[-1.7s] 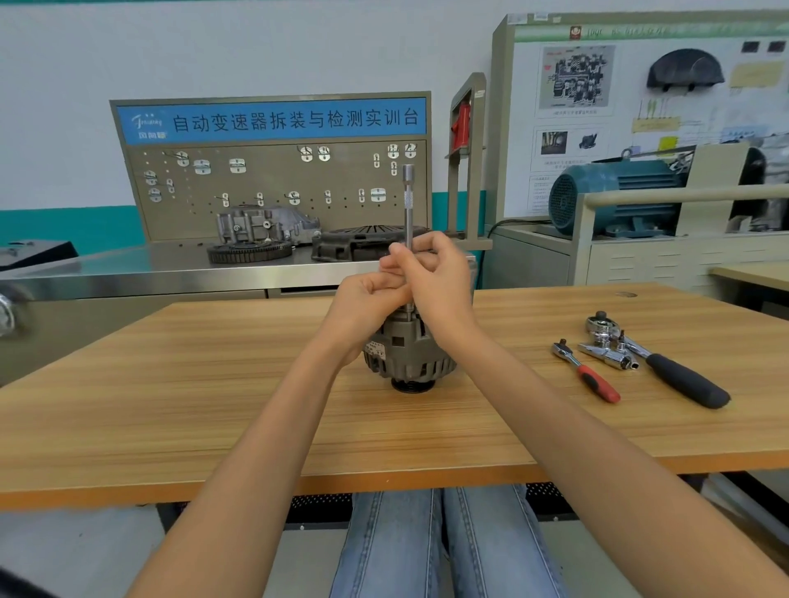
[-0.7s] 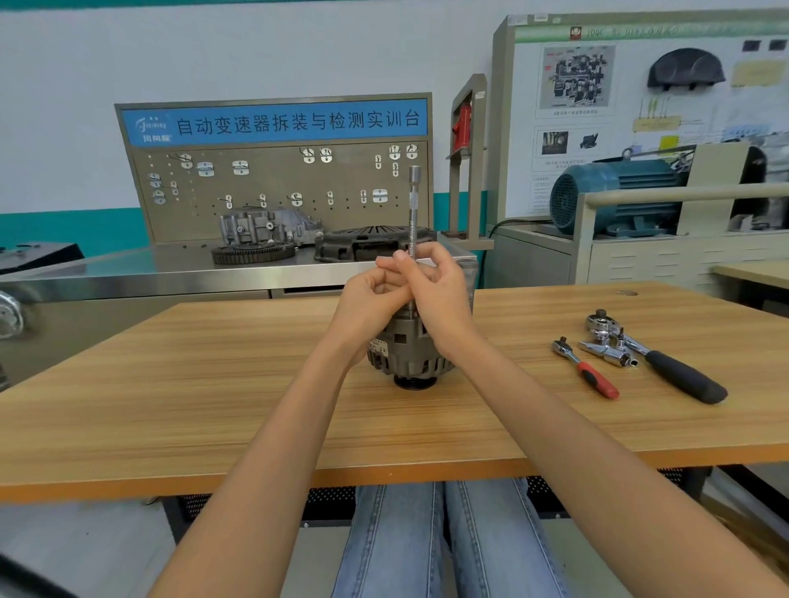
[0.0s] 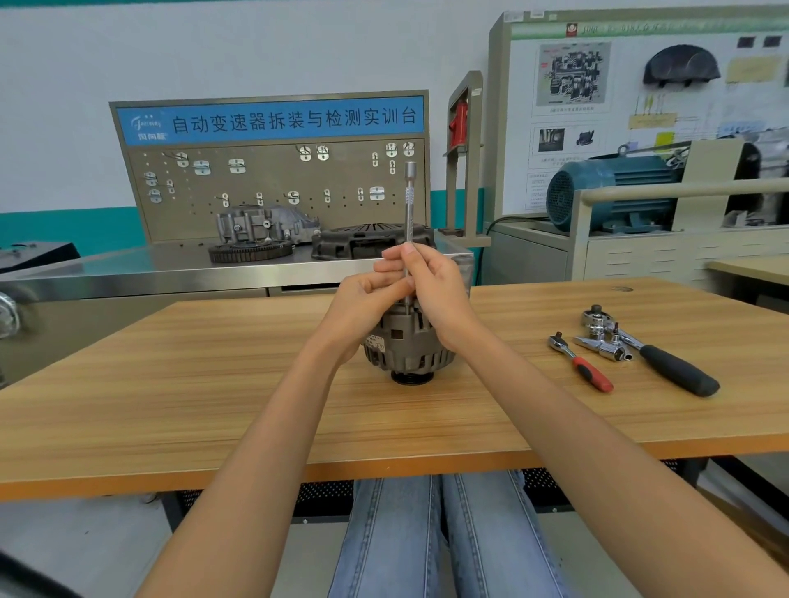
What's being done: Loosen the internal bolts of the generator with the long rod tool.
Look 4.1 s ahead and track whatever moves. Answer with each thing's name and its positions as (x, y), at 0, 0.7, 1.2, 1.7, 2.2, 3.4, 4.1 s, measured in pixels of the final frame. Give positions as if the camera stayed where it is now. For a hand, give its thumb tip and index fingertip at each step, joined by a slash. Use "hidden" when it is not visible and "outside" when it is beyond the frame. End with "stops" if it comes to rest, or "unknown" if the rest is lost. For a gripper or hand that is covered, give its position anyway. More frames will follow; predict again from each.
right hand: (406, 243)/(383, 252) (397, 249)/(400, 260) (397, 249)/(396, 259) (409, 249)/(386, 260) (412, 248)/(388, 261) (402, 250)/(394, 259) (402, 253)/(399, 261)

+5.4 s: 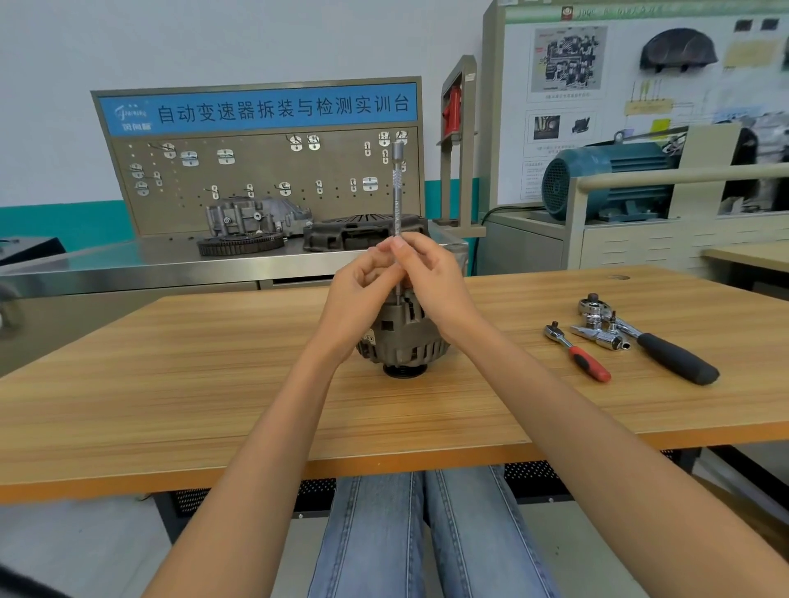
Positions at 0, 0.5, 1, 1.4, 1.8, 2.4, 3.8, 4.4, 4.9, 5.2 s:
left hand: (402, 259)/(412, 260) (407, 262)/(410, 263) (406, 261)/(412, 264) (398, 261)/(415, 261) (404, 260)/(410, 265) (406, 262)/(404, 268) (406, 208)/(405, 199) (416, 208)/(400, 211) (414, 212)/(394, 211) (388, 212)/(399, 198)
right hand: (393, 239)/(378, 242) (392, 240)/(389, 248) (390, 239)/(385, 240) (400, 241)/(377, 243) (393, 241)/(385, 246) (384, 241)/(383, 242) (387, 255)/(379, 252) (385, 263)/(387, 267) (384, 262)/(382, 257) (392, 258)/(376, 259)

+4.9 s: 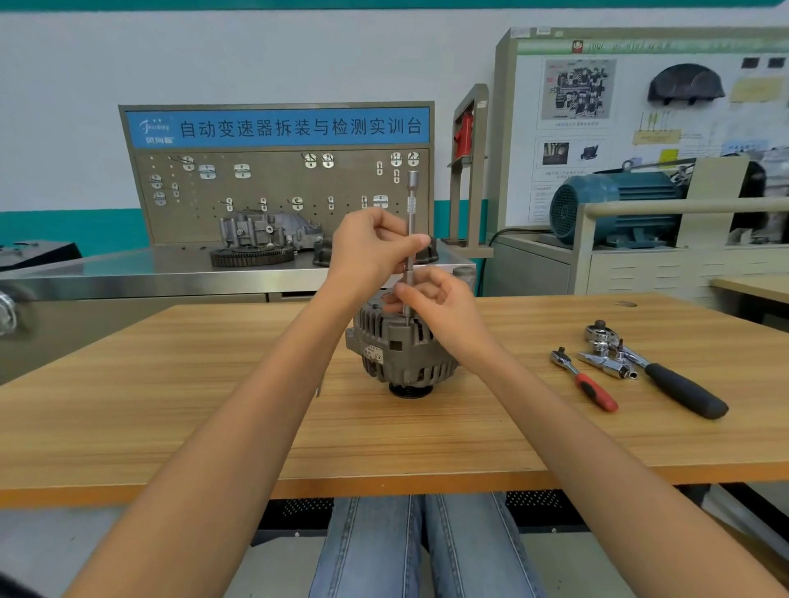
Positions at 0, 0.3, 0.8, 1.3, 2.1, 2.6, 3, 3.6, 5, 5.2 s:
long metal socket rod tool: (411, 244) (412, 244) (408, 244) (412, 243) (412, 244) (414, 244) (405, 243) (408, 243) (437, 223) (445, 226)
left hand: (426, 236)/(407, 235) (401, 235)/(412, 222) (420, 243)/(404, 234) (412, 239)/(409, 224) (413, 243)/(414, 232) (416, 240)/(421, 229) (425, 238)/(406, 236) (420, 237)/(409, 230) (414, 319)/(413, 279) (413, 316)/(414, 284)
right hand: (396, 284)/(394, 278) (404, 280)/(387, 280) (397, 283)/(391, 277) (406, 279)/(390, 282) (403, 280)/(390, 277) (404, 280)/(389, 286) (399, 284)/(392, 284) (399, 282)/(390, 283) (418, 260)/(413, 256) (423, 261)/(418, 259)

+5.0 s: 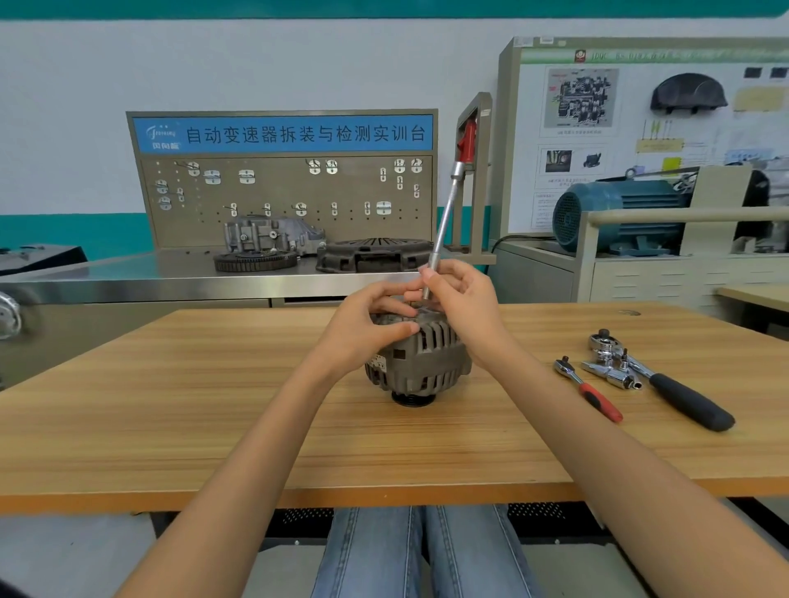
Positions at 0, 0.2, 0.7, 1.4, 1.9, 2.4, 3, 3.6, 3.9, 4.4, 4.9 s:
long metal socket rod tool: (441, 232) (449, 234) (439, 246) (476, 248) (502, 245) (498, 242) (448, 256) (442, 260) (438, 259) (433, 260) (428, 260)
slim metal bolt: hidden hidden (358, 296) (314, 390) stops
left hand: (417, 327)/(416, 287) (417, 325)/(418, 292) (359, 278)/(353, 262) (322, 377)/(318, 373) (434, 318)/(382, 288) (401, 319)/(386, 280) (371, 312)/(381, 295) (369, 311)/(379, 293) (372, 300)/(383, 277) (433, 262)/(447, 252) (436, 259)/(426, 251)
right hand: (421, 268)/(417, 264) (427, 270)/(421, 268) (418, 280)/(415, 272) (458, 262)/(454, 264) (485, 256)/(479, 257) (486, 256)/(475, 259) (433, 276)/(427, 285) (429, 279)/(421, 283) (425, 282)/(418, 276) (425, 287)/(417, 292) (413, 291)/(426, 294)

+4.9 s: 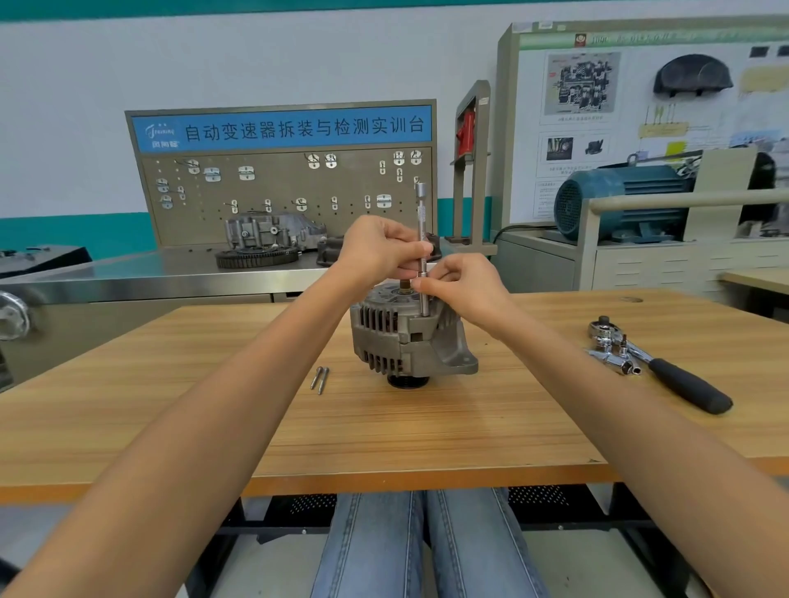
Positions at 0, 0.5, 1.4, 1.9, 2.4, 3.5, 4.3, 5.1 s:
left hand: (430, 249)/(421, 241) (429, 245)/(431, 234) (438, 247)/(423, 242) (428, 249)/(438, 235) (436, 243)/(434, 237) (432, 245)/(443, 237) (423, 248)/(434, 241) (431, 248)/(438, 244)

